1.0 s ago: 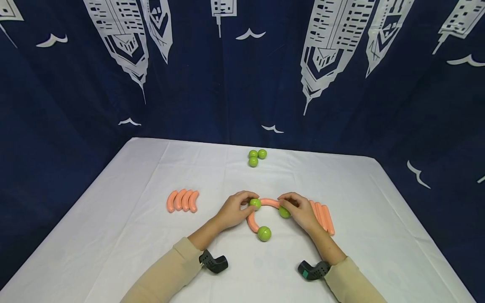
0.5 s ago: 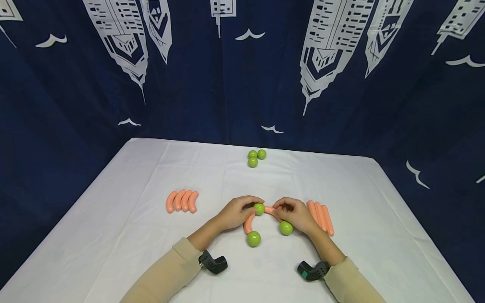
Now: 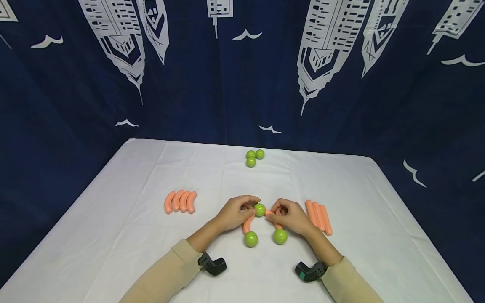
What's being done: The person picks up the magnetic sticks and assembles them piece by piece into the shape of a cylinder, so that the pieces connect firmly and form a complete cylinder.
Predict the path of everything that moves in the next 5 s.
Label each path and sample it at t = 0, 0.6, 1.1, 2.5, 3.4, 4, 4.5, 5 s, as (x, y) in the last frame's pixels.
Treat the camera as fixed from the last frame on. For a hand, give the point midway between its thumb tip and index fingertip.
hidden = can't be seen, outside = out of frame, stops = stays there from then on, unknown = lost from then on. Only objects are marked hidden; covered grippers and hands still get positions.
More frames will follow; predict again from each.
assembly of green balls and pink magnetic sticks: (262, 221) (264, 227) (266, 227) (261, 209) stops
left hand: (264, 206) (271, 215) (266, 231) (249, 196) (251, 192) (212, 194) (198, 194) (203, 197)

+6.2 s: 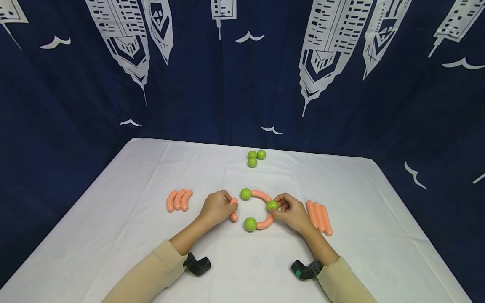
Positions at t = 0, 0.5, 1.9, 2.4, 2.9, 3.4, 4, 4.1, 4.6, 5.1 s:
assembly of green balls and pink magnetic sticks: (261, 208) (260, 209) (254, 205) (254, 206) (253, 204) (253, 204) (252, 207) stops
curved pink magnetic stick: (232, 210) (239, 211) (236, 198) (236, 199) (236, 200) (237, 204) (237, 213) stops
left hand: (239, 204) (244, 206) (246, 195) (246, 194) (245, 195) (250, 192) (248, 195) stops
right hand: (277, 207) (277, 207) (273, 205) (273, 206) (275, 205) (277, 202) (278, 202) (279, 201) (303, 200) (329, 205)

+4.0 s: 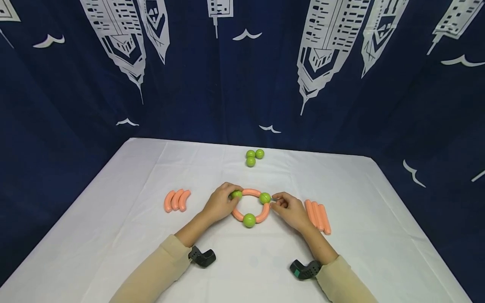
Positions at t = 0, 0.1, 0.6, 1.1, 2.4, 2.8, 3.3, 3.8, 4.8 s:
straight pink magnetic stick: (324, 219) (324, 219) (324, 219) (324, 219) (330, 217) (330, 217) (314, 213) (289, 208) (253, 204)
right hand: (276, 201) (277, 200) (301, 199) (328, 204) (334, 214) (332, 208) (316, 204) (294, 200) (259, 199)

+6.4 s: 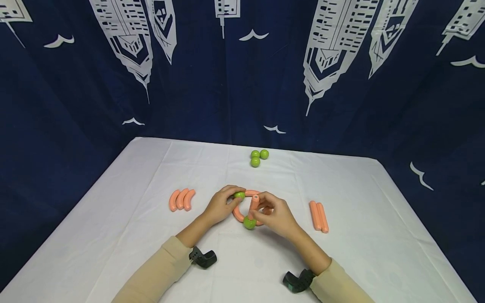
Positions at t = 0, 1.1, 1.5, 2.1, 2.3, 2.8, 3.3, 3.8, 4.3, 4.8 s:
assembly of green balls and pink magnetic sticks: (252, 208) (253, 208) (255, 206) (258, 200) stops
curved pink magnetic stick: (236, 214) hidden hidden (250, 188) stops
straight pink magnetic stick: (253, 208) (252, 208) (251, 204) (245, 190) stops
left hand: (249, 195) (260, 215) (258, 214) (251, 199) stops
right hand: (257, 207) (269, 198) (273, 200) (275, 206) (275, 207) (280, 205) (303, 204) (325, 206) (329, 211) (329, 207)

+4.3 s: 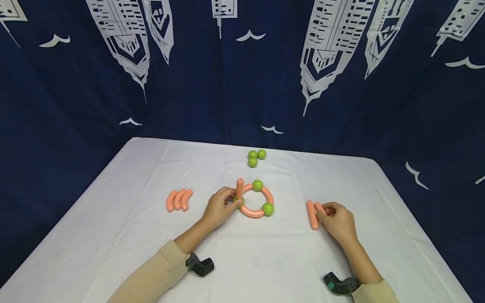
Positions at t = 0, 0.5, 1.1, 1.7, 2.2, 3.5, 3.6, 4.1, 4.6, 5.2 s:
curved pink magnetic stick: (247, 188) (247, 188) (248, 188) (247, 188) (248, 187) (248, 188) (248, 187) (251, 187) (256, 189) (260, 192)
straight pink magnetic stick: (239, 189) (239, 189) (239, 189) (240, 188) (239, 188) (239, 188) (239, 187) (239, 181) (244, 179) (246, 178)
straight pink magnetic stick: (323, 213) (323, 213) (307, 204) (286, 196) (274, 195) (271, 195) (270, 194) (265, 199) (259, 202) (253, 203)
left hand: (247, 198) (247, 198) (247, 198) (247, 197) (247, 198) (246, 199) (246, 198) (245, 193) (250, 188) (253, 187)
right hand: (326, 211) (326, 207) (311, 196) (292, 190) (282, 191) (272, 206) (272, 207) (266, 212) (261, 215) (255, 217)

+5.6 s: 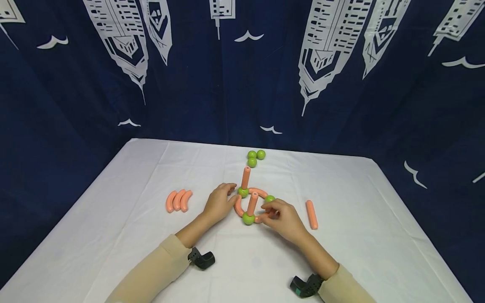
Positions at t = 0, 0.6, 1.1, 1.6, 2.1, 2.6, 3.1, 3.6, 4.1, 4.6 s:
straight pink magnetic stick: (311, 215) (311, 215) (312, 215) (312, 215) (311, 214) (300, 205) (284, 197) (273, 191) stops
left hand: (244, 191) (250, 211) (259, 217) (256, 218) stops
right hand: (265, 214) (308, 203) (315, 206) (315, 206) (316, 206) (304, 199) (290, 192) (281, 187) (277, 189) (274, 201)

